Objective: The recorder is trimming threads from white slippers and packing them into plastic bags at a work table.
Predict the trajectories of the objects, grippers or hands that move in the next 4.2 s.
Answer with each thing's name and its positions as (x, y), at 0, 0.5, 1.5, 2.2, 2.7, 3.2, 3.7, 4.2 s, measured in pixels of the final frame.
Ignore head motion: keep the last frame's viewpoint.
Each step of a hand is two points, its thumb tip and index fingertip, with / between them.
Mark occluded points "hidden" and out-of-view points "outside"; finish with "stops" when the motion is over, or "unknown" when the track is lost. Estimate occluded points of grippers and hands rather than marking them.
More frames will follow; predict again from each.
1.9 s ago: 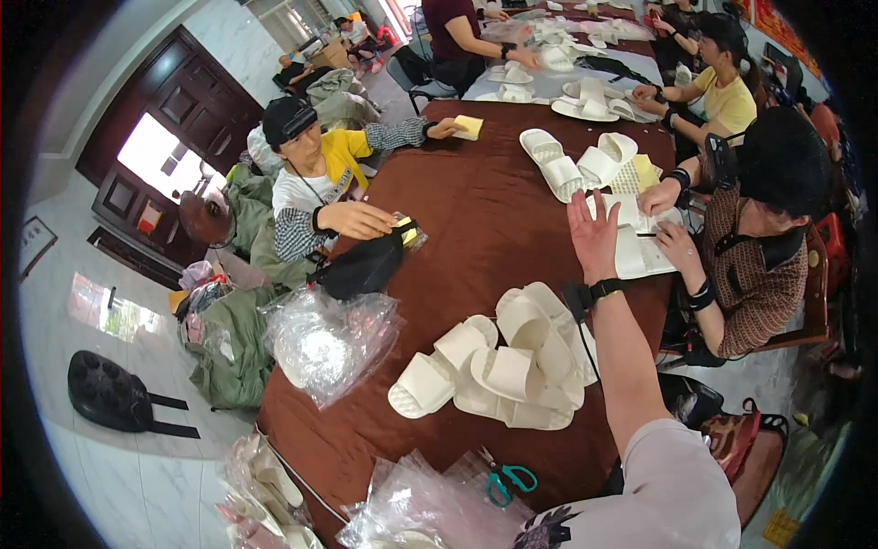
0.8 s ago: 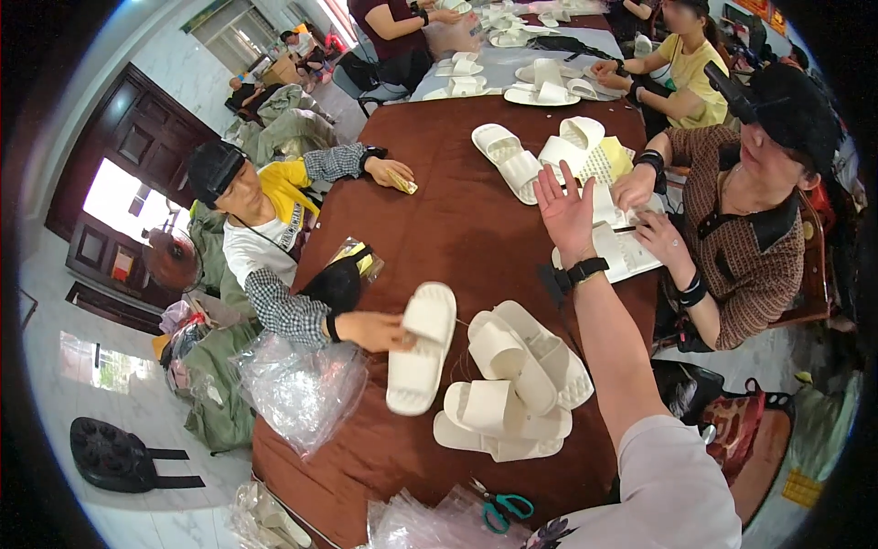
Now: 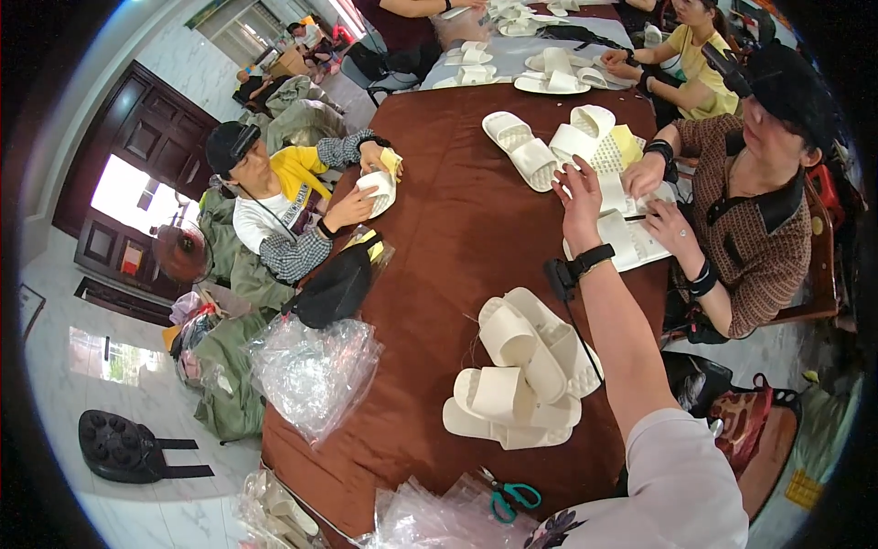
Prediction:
clear plastic bag: (450, 547) (450, 547) (450, 547) outside outside outside outside outside
left hand: (387, 518)/(364, 501) (392, 499)/(375, 483) outside outside outside outside outside outside
right hand: (570, 167)/(573, 158) (574, 171)/(574, 162) (513, 498)/(524, 507) outside outside outside outside outside

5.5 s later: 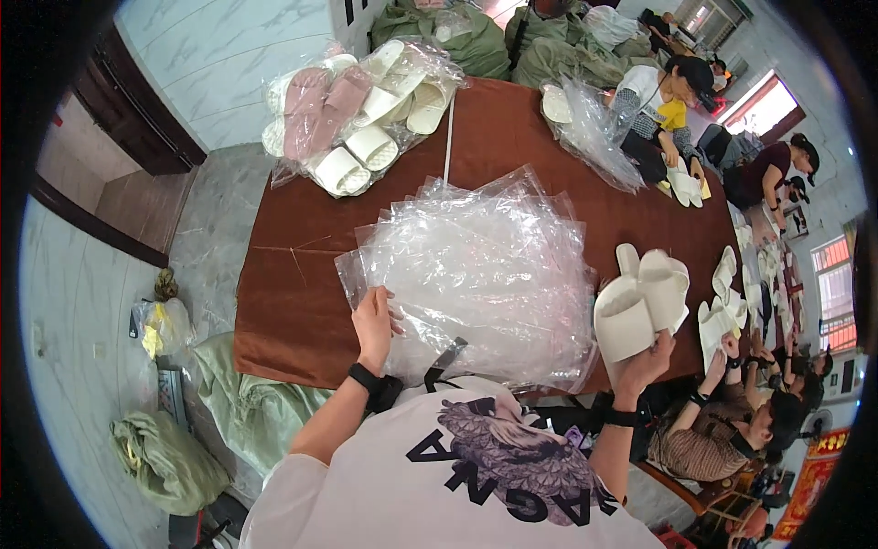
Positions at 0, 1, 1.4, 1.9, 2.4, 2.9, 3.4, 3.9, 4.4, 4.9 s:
teal-handled scissors: (596, 308) (596, 308) (596, 308) (596, 308) (596, 308) (593, 305) (594, 311) (566, 337) (502, 318) (592, 324)
white slipper: (663, 292) (497, 280) stops
white slipper: (624, 327) (470, 325) (477, 329) (469, 329) stops
left hand: (382, 290)/(392, 296) (399, 308)/(396, 292) (467, 319)/(471, 307) (469, 326)/(472, 308) (477, 333)/(485, 308) (483, 330)/(483, 316) (477, 325)/(476, 317) (474, 317)/(474, 314) (478, 319)/(478, 319) (402, 265)/(414, 262)
right hand: (642, 331)/(651, 319) (514, 316)/(509, 304) (505, 314)/(510, 300) (516, 306)/(509, 302) (508, 307)/(504, 309) (591, 312)/(604, 303) (587, 328)/(604, 312) (556, 348)/(570, 320) (506, 333)/(511, 306) (588, 330)/(600, 316)

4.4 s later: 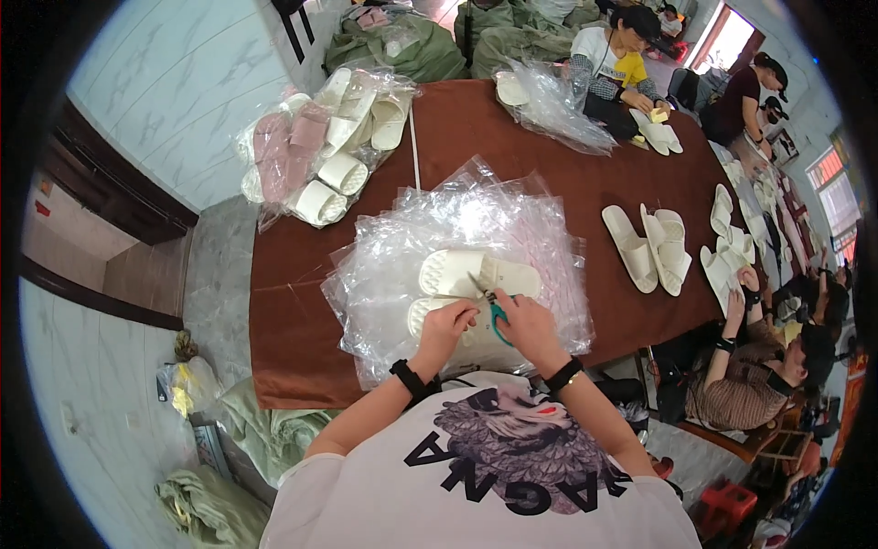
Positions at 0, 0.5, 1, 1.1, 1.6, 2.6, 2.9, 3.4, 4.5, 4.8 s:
teal-handled scissors: (494, 305) (591, 293) (594, 271) (585, 273) (482, 293) (478, 290) (461, 293) (457, 298) (594, 292) (538, 280)
left hand: (471, 312)/(473, 312) (378, 273)/(388, 268) (424, 301)/(418, 302) (436, 302)/(426, 304) (421, 292)/(417, 292) (443, 297)/(443, 298) (439, 296)/(438, 301) (440, 298)/(436, 301) (194, 292)/(200, 293) (378, 303)/(377, 307)
right hand: (503, 320)/(502, 292) (591, 300)/(599, 283) (593, 280)/(604, 269) (588, 280)/(599, 264) (493, 314)/(486, 283) (493, 294)/(486, 280) (477, 296)/(472, 284) (476, 300)/(468, 286) (593, 304)/(604, 282) (541, 295)/(544, 270)

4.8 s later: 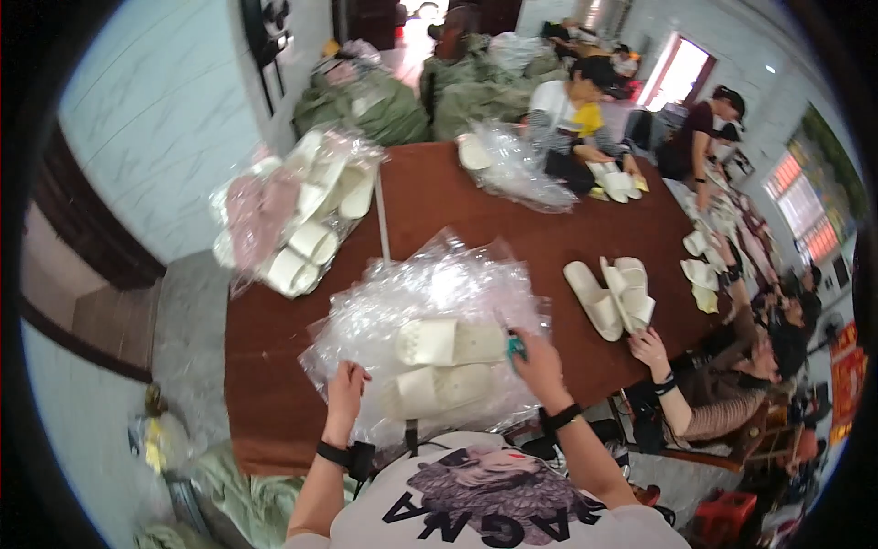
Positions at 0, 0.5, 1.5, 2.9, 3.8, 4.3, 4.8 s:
teal-handled scissors: (514, 344) (460, 369) (513, 352) (581, 356) stops
white slipper: (451, 342) (451, 342) (451, 342) (451, 342) (459, 333) (529, 405) (524, 421)
white slipper: (439, 390) (439, 390) (439, 390) (439, 390) (438, 382) (452, 388) (488, 394)
left hand: (360, 369)/(358, 372) (386, 357)/(388, 357) (310, 345)/(315, 348) (317, 374)/(307, 353) (413, 379)/(404, 363) (408, 375)/(405, 355) (400, 350)/(395, 326)
right hand: (517, 356)/(519, 332) (466, 380)/(463, 354) (519, 361)/(515, 336) (576, 359)/(583, 340) (458, 332)/(447, 336) (524, 411)/(548, 397) (474, 427)/(499, 416)

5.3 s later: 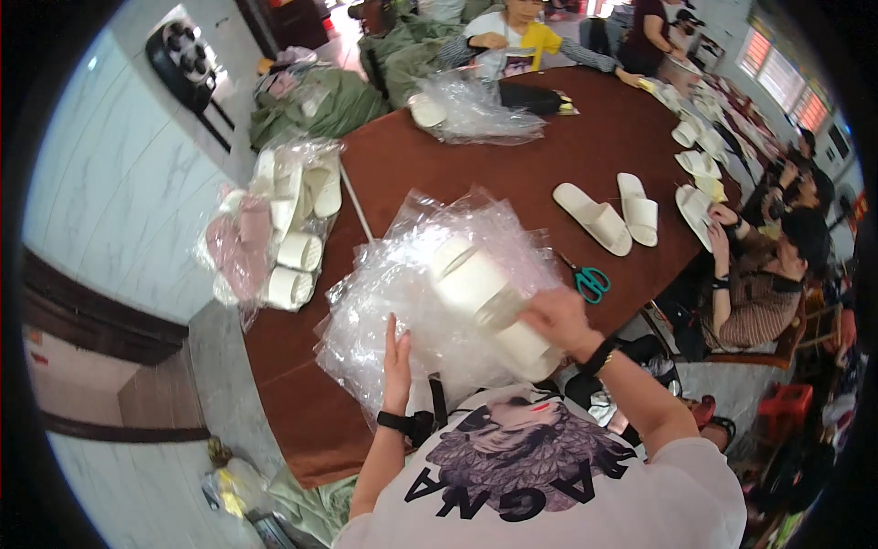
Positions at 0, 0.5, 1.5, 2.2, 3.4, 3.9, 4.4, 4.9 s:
white slipper: (514, 336) (565, 145) stops
white slipper: (473, 283) (554, 148) stops
stack of clear plastic bags: (439, 302) (439, 302) (439, 306) (436, 309) (436, 311) (437, 318) (447, 315) (459, 307)
left hand: (393, 337)/(385, 319) (386, 340)/(375, 327) (408, 375)/(389, 345) (411, 382)/(382, 356) (395, 380)/(368, 358) (397, 376)/(371, 348) (386, 366)/(350, 347) (405, 351)/(364, 337)
right hand: (521, 317)/(533, 316) (540, 257)/(541, 240) (444, 359)/(414, 337) (467, 252)/(463, 215) (450, 239)/(457, 227) (470, 303)/(438, 257) (470, 336)/(439, 292) (491, 333)/(469, 291)

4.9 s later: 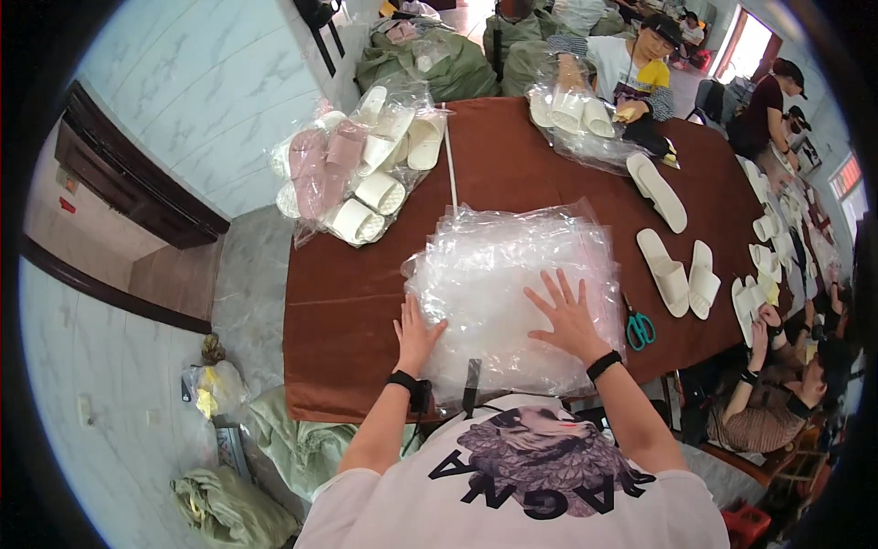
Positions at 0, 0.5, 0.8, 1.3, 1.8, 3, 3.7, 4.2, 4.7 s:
clear plastic bag: (322, 172) (322, 172) (322, 172) (343, 177) (391, 209) (528, 201) (516, 293) (523, 300) (509, 303)
dusty pink slipper: (307, 172) (307, 172) (307, 172) (329, 186) (374, 233) hidden (378, 224) stops
dusty pink slipper: (342, 162) (342, 162) (342, 162) (357, 171) (413, 205) (424, 231) stops
left hand: (447, 323)/(412, 296) (351, 249)/(337, 234) (299, 149)/(267, 141) (327, 124)/(309, 128) (389, 142)/(385, 133) (416, 149)/(436, 159) (478, 314)/(472, 291) (460, 321)/(469, 311) (416, 367)/(417, 365)
right hand: (536, 338)/(533, 290) (537, 350)/(531, 307) (538, 352)/(535, 311) (540, 360)/(543, 328) (537, 358)/(539, 328) (532, 326)/(535, 292) (518, 349)/(514, 307) (496, 343)/(496, 307) (513, 342)/(514, 309)

